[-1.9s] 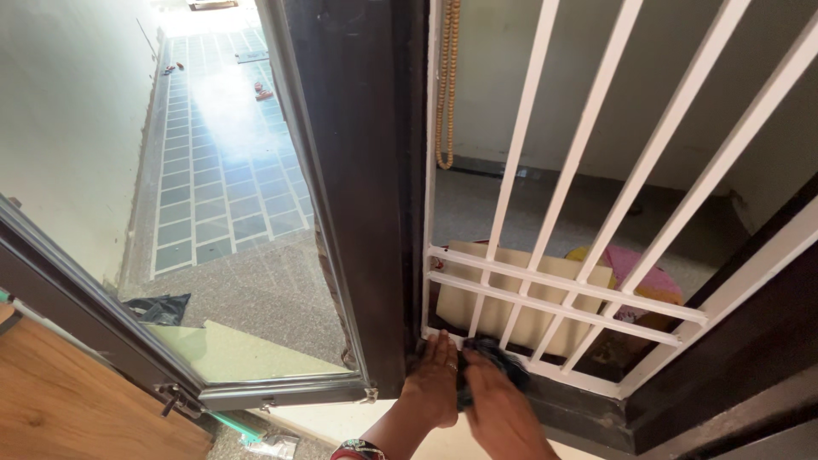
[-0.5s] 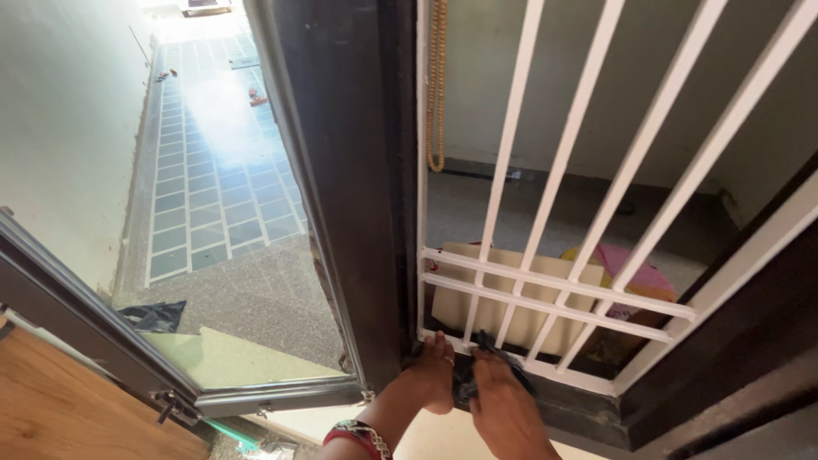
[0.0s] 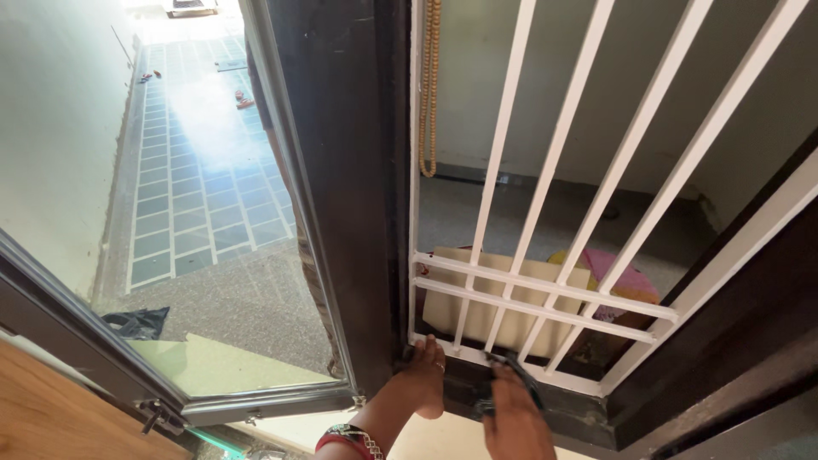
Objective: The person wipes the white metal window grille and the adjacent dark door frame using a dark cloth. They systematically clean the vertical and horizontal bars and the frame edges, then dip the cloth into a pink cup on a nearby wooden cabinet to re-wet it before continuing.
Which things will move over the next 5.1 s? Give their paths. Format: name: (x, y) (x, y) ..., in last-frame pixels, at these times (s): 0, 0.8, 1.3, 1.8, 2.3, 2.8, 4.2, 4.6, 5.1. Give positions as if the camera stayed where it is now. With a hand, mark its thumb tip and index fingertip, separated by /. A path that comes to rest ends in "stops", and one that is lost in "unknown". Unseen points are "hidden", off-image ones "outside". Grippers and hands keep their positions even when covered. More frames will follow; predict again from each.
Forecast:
dark cloth: (511, 381) (528, 383) (534, 383) (557, 399) (566, 394) (563, 403) (516, 399) (561, 392) (498, 385)
right hand: (488, 414)/(492, 369) (509, 397)/(526, 363) (514, 400)/(531, 354) (532, 420)/(551, 369) (542, 408)/(560, 368) (547, 421)/(568, 395) (492, 420)/(505, 386) (559, 415)/(578, 384) (501, 412)/(502, 375)

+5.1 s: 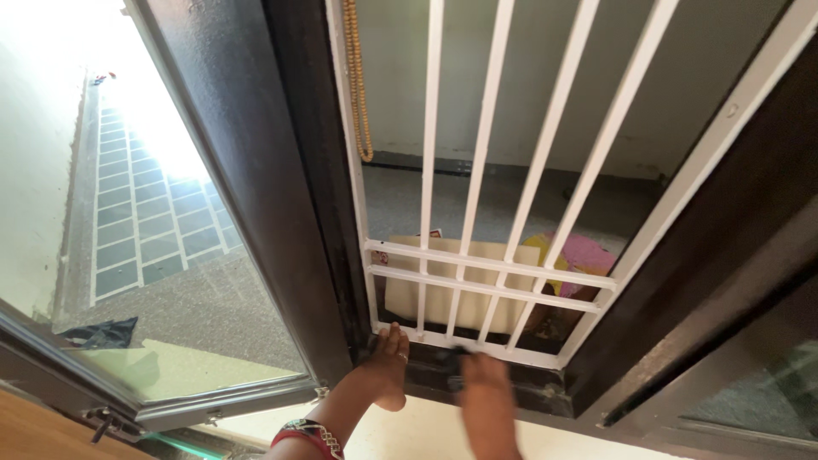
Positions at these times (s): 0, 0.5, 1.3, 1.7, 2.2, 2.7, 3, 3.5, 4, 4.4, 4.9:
dark cloth: (461, 367) (466, 363) (439, 354) (465, 358) (442, 358) (376, 350) (377, 365) (377, 365) (397, 370) (376, 366) (427, 378)
left hand: (388, 391)/(400, 333) (386, 392)/(398, 332) (392, 417)/(387, 366) (388, 431)/(386, 370) (386, 432)/(391, 373) (372, 440)/(383, 390) (359, 445)/(372, 402) (352, 447)/(367, 399) (353, 446)/(366, 400) (355, 447)/(371, 396) (373, 422)/(388, 370)
right hand: (465, 393)/(465, 357) (473, 382)/(470, 366) (440, 378)/(445, 355) (464, 377)/(469, 358) (439, 383)/(448, 355) (389, 367)/(379, 349) (391, 386)/(378, 364) (399, 382)/(379, 357) (408, 387)/(403, 366) (385, 389)/(381, 365) (433, 393)/(430, 376)

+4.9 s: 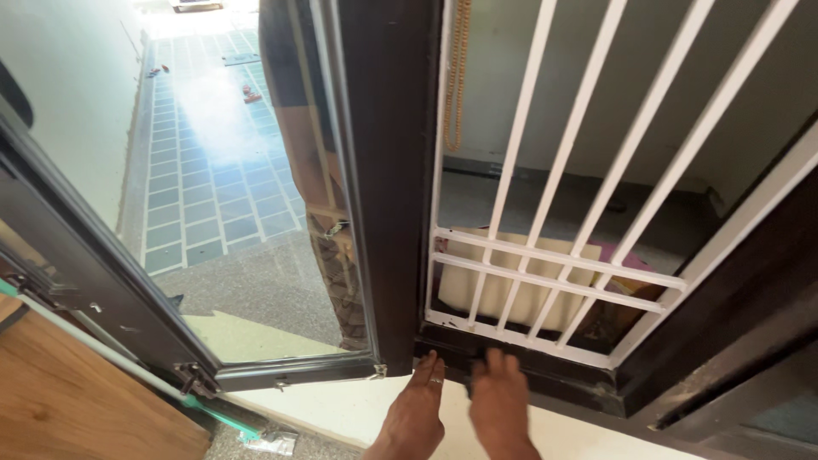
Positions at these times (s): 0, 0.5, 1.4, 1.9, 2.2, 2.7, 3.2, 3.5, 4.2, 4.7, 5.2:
dark cloth: (476, 372) (526, 393) (555, 394) (615, 406) (605, 408) (598, 423) (571, 395) (561, 414) (553, 399) (486, 380) (516, 388)
left hand: (423, 411)/(437, 361) (436, 415)/(444, 367) (455, 393)/(454, 386) (463, 395)/(463, 393) (458, 396)/(459, 395) (457, 396)/(459, 396) (456, 397)/(459, 392) (451, 404)/(458, 394) (441, 396)/(459, 369) (436, 395)/(455, 366) (433, 404)/(452, 368)
right hand: (482, 386)/(478, 370) (544, 415)/(527, 376) (555, 416)/(553, 380) (618, 429)/(619, 402) (610, 429)/(616, 403) (601, 415)/(632, 406) (571, 399)/(591, 385) (569, 409)/(581, 381) (553, 404)/(565, 380) (487, 400)/(493, 367) (504, 402)/(523, 374)

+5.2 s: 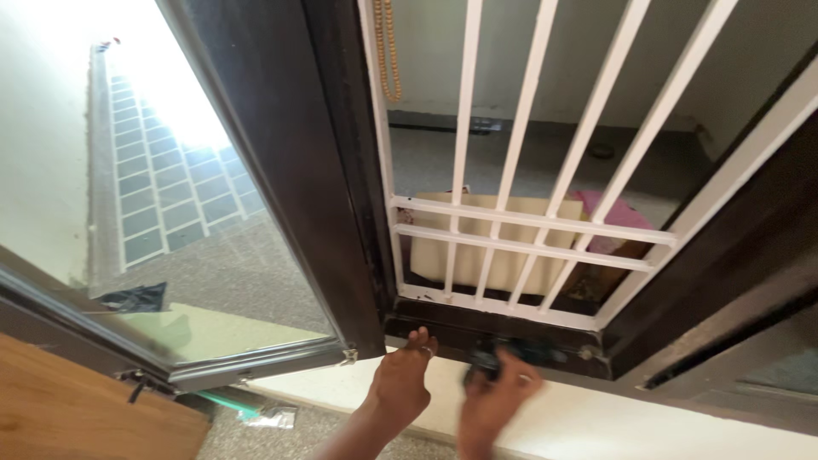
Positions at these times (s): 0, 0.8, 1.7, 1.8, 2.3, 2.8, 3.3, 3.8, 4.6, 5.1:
dark cloth: (493, 362) (443, 349) (519, 366) (511, 360) (563, 356) (569, 363) (454, 347) (546, 355) (504, 355) (443, 364)
left hand: (407, 382)/(428, 343) (383, 397)/(398, 337) (418, 383)/(422, 337) (418, 377)/(421, 334) (414, 371)/(423, 333) (415, 374)/(425, 332) (402, 372)/(420, 342) (395, 374)/(412, 339) (386, 391)/(397, 329) (382, 396)/(396, 337)
right hand: (481, 377)/(500, 348) (420, 364)/(438, 341) (516, 382)/(533, 350) (504, 377)/(516, 348) (555, 374)/(581, 351) (565, 373)/(589, 349) (454, 365)/(468, 334) (529, 372)/(552, 353) (495, 372)/(512, 349) (451, 373)/(458, 342)

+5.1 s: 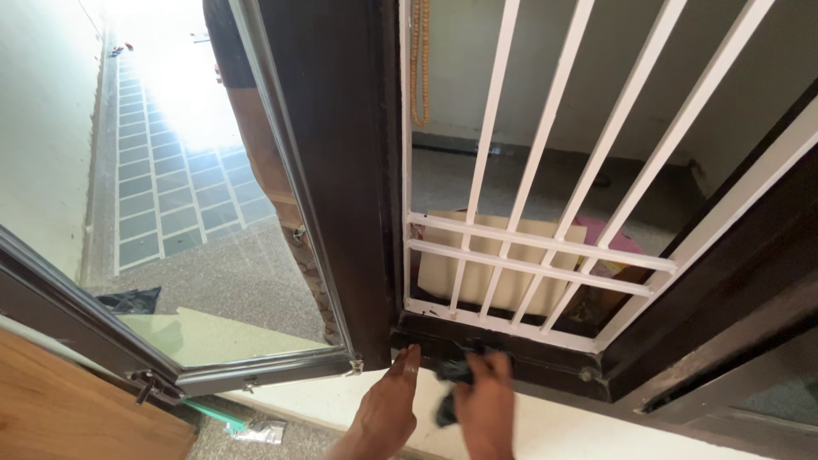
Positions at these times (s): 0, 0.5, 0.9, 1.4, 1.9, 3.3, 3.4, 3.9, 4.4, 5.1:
dark cloth: (458, 376) (426, 370) (433, 355) (448, 360) (605, 401) (656, 425) (657, 424) outside (684, 426) (697, 399)
left hand: (396, 407)/(411, 347) (402, 389)/(415, 357) (386, 396)/(407, 364) (402, 398)/(423, 365) (461, 415)/(484, 385) (609, 448)/(622, 383) (625, 443)/(639, 374) (645, 439)/(656, 368) (642, 433)/(652, 367) (625, 420)/(633, 355)
right hand: (466, 385)/(473, 354) (426, 377)/(431, 345) (437, 371)/(439, 341) (466, 376)/(455, 346) (617, 422)/(613, 400) (692, 422)/(681, 383) (693, 422)/(680, 388) (696, 436)/(688, 411) (728, 416)/(715, 372) (713, 377)/(701, 332)

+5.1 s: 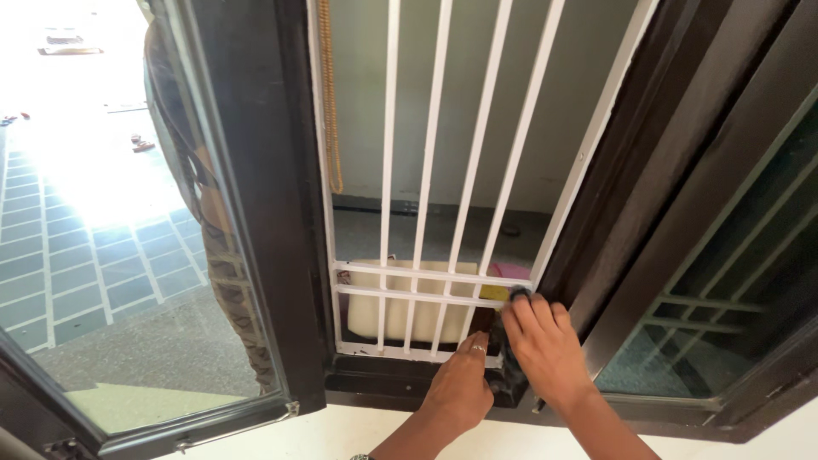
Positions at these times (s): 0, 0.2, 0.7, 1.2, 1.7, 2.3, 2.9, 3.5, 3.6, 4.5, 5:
dark cloth: (514, 351) (504, 357) (507, 359) (497, 382) (500, 346) (500, 357) (492, 354) (468, 369) (459, 367) (186, 325) outside
left hand: (476, 377)/(481, 331) (475, 378)/(479, 332) (472, 373)/(479, 334) (475, 373)/(480, 332) (472, 372)/(477, 331) (468, 364)/(477, 325) (466, 363)/(472, 327) (461, 368)/(462, 358) (452, 369)/(454, 349) (177, 340)/(180, 324) outside
right hand: (522, 335)/(512, 306) (512, 349)/(503, 317) (525, 351)/(514, 318) (499, 394)/(505, 381) (519, 349)/(514, 321) (514, 352)/(515, 337) (507, 355)/(512, 337) (472, 378)/(467, 344) (464, 379)/(459, 353) (196, 329)/(201, 309) outside

